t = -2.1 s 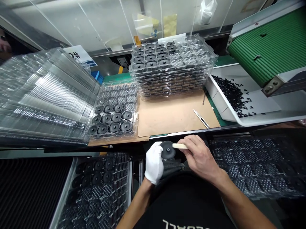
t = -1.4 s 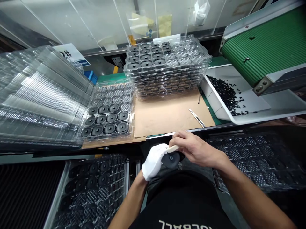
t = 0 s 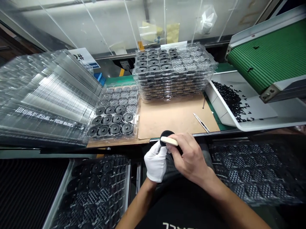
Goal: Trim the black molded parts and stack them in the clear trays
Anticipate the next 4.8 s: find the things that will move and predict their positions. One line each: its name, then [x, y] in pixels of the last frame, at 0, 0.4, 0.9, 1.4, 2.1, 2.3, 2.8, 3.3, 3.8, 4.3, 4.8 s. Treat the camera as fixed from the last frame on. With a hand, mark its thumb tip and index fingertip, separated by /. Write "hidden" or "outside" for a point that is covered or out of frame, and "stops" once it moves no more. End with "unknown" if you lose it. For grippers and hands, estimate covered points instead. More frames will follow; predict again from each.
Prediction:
black round molded part: [167, 137] [164, 140] [160, 137] [166, 144] [168, 146] [169, 150] [168, 142] [163, 140] [164, 141] [165, 144] [168, 144]
cream wedge-shaped scraper pad: [169, 141] [171, 148] [170, 149] [176, 139] [176, 142] [169, 145] [173, 142] [178, 124] stops
left hand: [166, 144]/[167, 140] [162, 145]/[164, 143] [160, 143]/[160, 140] [164, 148]/[164, 145] [164, 150]/[165, 143] [166, 152]/[170, 151] [166, 146]/[167, 142] [161, 144]/[163, 141] [162, 146]/[163, 145] [165, 151]/[166, 153] [166, 151]/[166, 148]
right hand: [172, 146]/[168, 140] [174, 151]/[170, 151] [175, 152]/[169, 146] [178, 143]/[173, 138] [179, 145]/[175, 140] [175, 146]/[168, 143] [175, 144]/[171, 141] [177, 126]/[178, 126] [175, 137]/[170, 132] [175, 140]/[168, 135] [175, 144]/[170, 134]

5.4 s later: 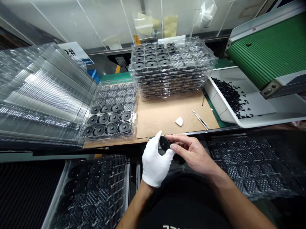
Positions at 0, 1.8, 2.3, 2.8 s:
black round molded part: [164, 143] hidden hidden [161, 113]

